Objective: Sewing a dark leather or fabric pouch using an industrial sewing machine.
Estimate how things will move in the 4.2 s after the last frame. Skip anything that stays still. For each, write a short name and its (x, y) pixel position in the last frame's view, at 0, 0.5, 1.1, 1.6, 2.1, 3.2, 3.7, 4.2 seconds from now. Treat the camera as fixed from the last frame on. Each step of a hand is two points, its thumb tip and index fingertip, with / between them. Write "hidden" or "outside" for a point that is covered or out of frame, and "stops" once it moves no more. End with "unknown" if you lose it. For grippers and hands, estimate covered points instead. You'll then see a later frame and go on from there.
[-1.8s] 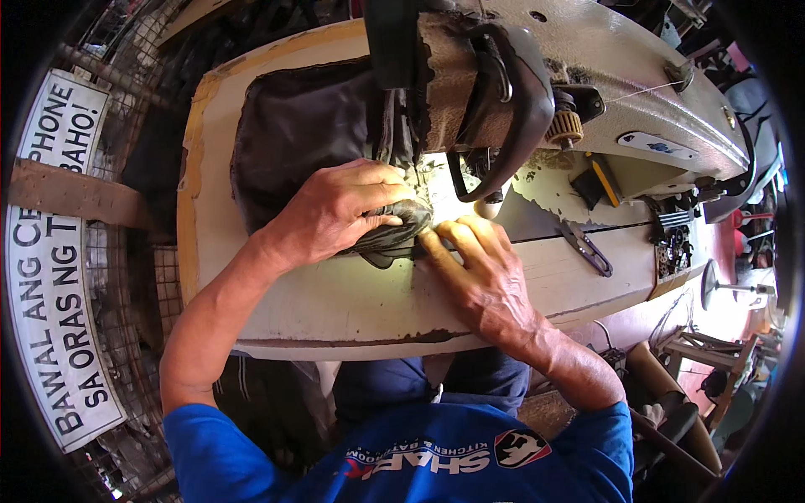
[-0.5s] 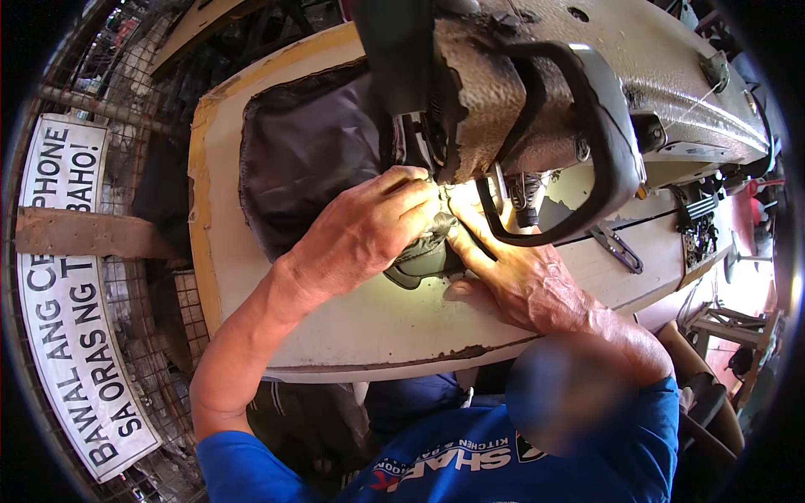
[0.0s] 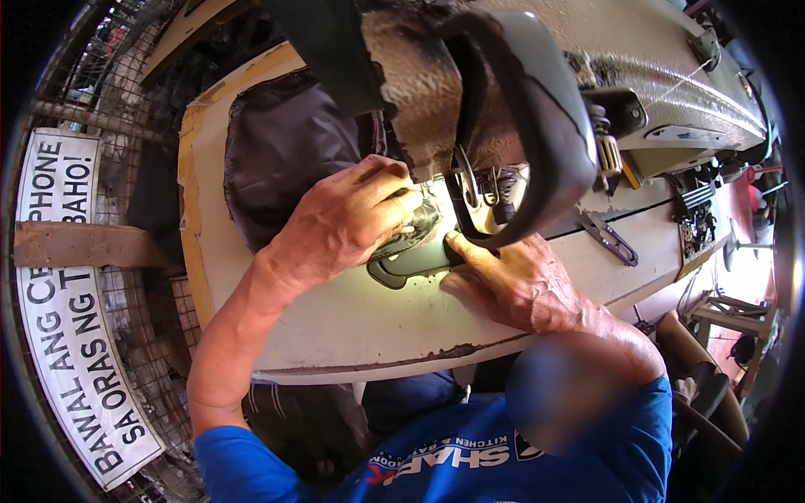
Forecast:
left hand: (397, 224)/(418, 203) (400, 219)/(423, 196) (402, 216)/(414, 181) (403, 231)/(418, 204) (404, 236)/(420, 213) (400, 230)/(410, 212) (406, 227)/(417, 207) (410, 242)/(422, 214)
right hand: (451, 291)/(454, 239) (442, 296)/(441, 230) (460, 238)/(441, 211) (454, 237)/(434, 221) (477, 255)/(442, 220) (481, 252)/(476, 247) (470, 239)/(442, 212) (479, 245)/(447, 227)

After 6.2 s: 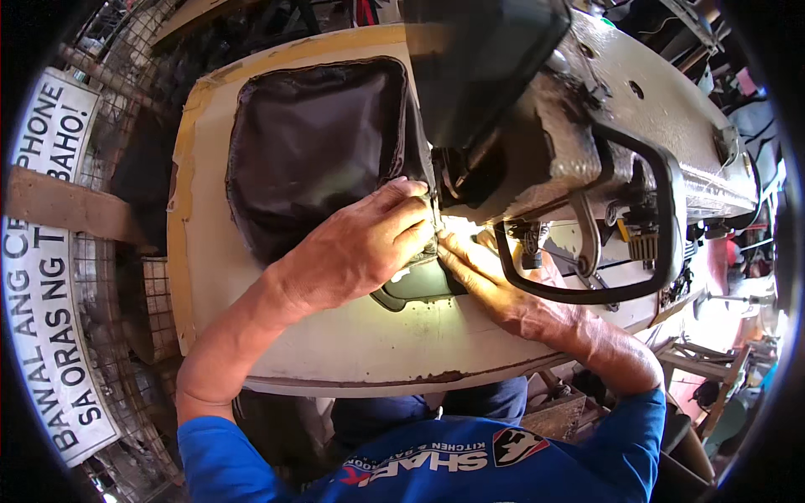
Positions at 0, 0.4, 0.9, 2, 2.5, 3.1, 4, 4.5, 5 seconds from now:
dark fabric pouch: (327, 161) (327, 160) (325, 157) (323, 152) (322, 158) (320, 163) (320, 169) (314, 176) (315, 170)
left hand: (406, 262)/(426, 229) (404, 258)/(426, 233) (410, 251)/(434, 228) (407, 247)/(432, 223) (414, 236)/(434, 216) (410, 236)/(433, 219) (400, 234)/(418, 214) (409, 245)/(435, 222) (380, 236)/(397, 220)
right hand: (480, 293)/(452, 260) (471, 290)/(449, 257) (456, 287)/(450, 248) (461, 296)/(449, 252) (455, 292)/(447, 247) (449, 288)/(445, 236) (441, 296)/(440, 247) (435, 305)/(437, 254) (441, 319)/(431, 273)

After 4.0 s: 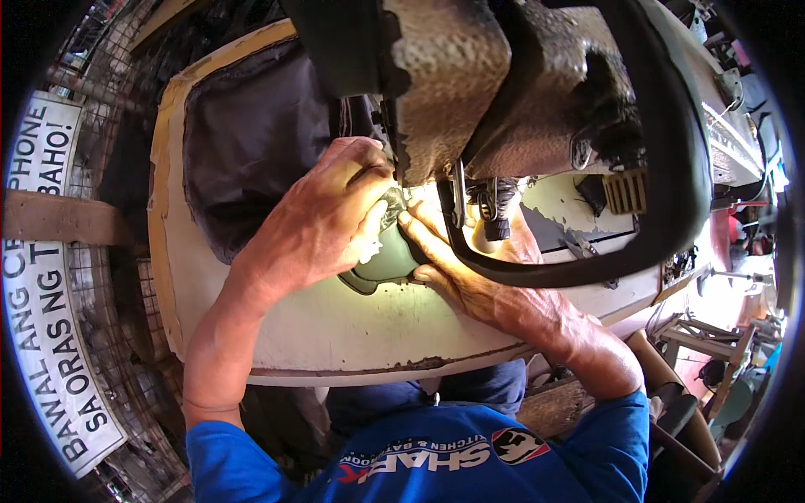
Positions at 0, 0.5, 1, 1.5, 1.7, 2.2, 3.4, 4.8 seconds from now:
dark fabric pouch: (279, 151) (273, 159) (275, 152) (277, 146) (277, 148) (272, 159) (262, 206) (273, 220)
left hand: (367, 212)/(383, 189) (379, 223)/(403, 197) (353, 216)/(366, 198) (376, 209)/(393, 192) (401, 202)/(404, 182) (402, 187)/(396, 172) (368, 177)/(374, 171) (387, 180)/(384, 152)
right hand: (418, 276)/(413, 224) (410, 287)/(410, 231) (419, 301)/(405, 252) (413, 283)/(420, 238) (420, 280)/(416, 224) (568, 285)/(583, 243) (708, 178)/(709, 171) (362, 298)/(362, 268)

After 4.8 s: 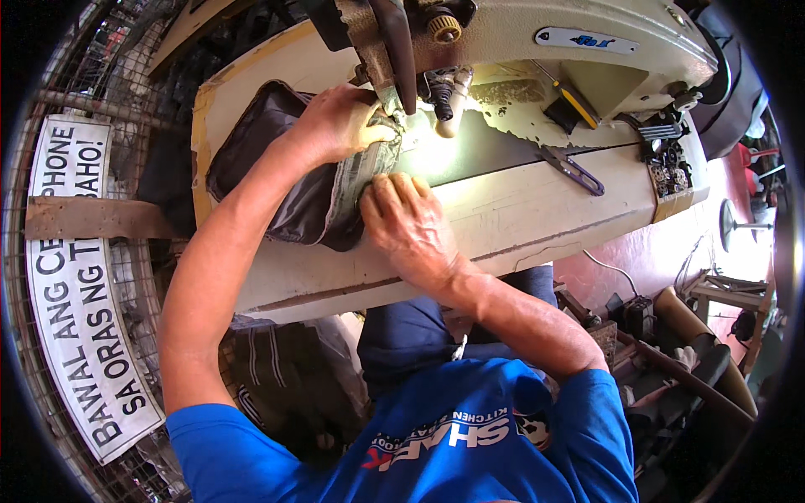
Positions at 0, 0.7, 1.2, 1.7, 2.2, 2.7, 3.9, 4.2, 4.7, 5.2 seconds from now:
dark fabric pouch: (302, 170) (327, 219) (329, 214) (329, 212) (327, 216) (321, 210) (324, 204) (325, 200) (327, 190) (329, 179)
left hand: (388, 131)/(385, 112) (399, 135)/(378, 126) (390, 137)/(377, 127) (390, 130)/(374, 123) (390, 128)/(376, 122) (382, 170)/(381, 133) (374, 179)/(396, 148) (374, 172)/(401, 150) (376, 158)/(376, 155) (370, 138)/(376, 129)
right hand: (378, 224)/(375, 198) (411, 213)/(404, 192) (410, 214)/(402, 193) (410, 219)/(398, 196) (414, 214)/(398, 189) (426, 246)/(411, 218) (441, 216)/(426, 191) (444, 219)/(423, 195) (439, 202)/(424, 182) (460, 188)/(434, 167)

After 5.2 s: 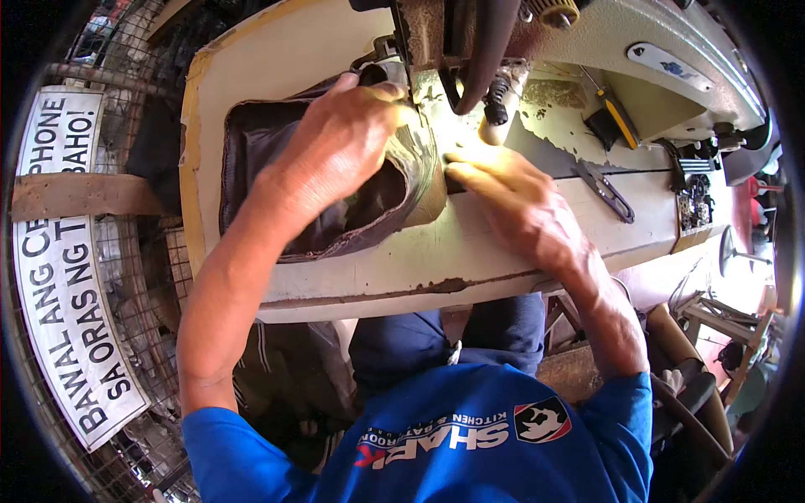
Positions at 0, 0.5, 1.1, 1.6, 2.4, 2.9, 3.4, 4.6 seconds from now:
dark fabric pouch: (333, 170) (329, 155) (327, 150) (321, 145) (320, 144) (314, 148) (314, 144) (317, 138)
small black fabric piece: (604, 127) (604, 127) (604, 127) (604, 127) hidden hidden hidden (351, 250)
left hand: (386, 126)/(394, 115) (373, 228)/(426, 176) (406, 190)/(428, 157) (403, 192)/(414, 163) (414, 198)/(417, 170) (419, 201)/(422, 172) (419, 199)/(426, 175) (411, 191)/(418, 162)
right hand: (484, 196)/(458, 168) (477, 268)/(466, 234) (449, 270)/(437, 227) (449, 276)/(429, 228) (586, 139)/(584, 124) (468, 210)/(448, 181) (452, 223)/(447, 186) (389, 296)/(369, 263)

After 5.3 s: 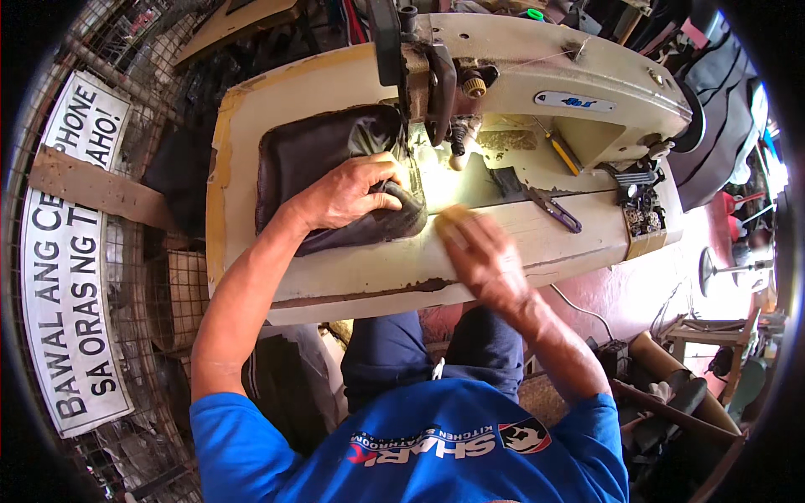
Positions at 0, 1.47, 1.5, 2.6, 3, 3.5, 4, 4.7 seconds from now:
dark fabric pouch: (337, 174) (339, 154) (339, 153) (336, 155) (336, 151) (336, 145) stops
left hand: (399, 207)/(399, 186) (395, 190)/(401, 171) (395, 190)/(401, 171) (390, 200)/(404, 179) (397, 191)/(408, 177) (390, 185)/(404, 171) (388, 173)/(398, 156) (389, 179)/(400, 166)
right hand: (455, 249)/(439, 223) (414, 256)/(408, 219) (418, 255)/(409, 220) (426, 225)/(422, 196) (440, 229)/(428, 195) (441, 220)/(427, 184) (431, 215)/(423, 193) (438, 213)/(423, 185)

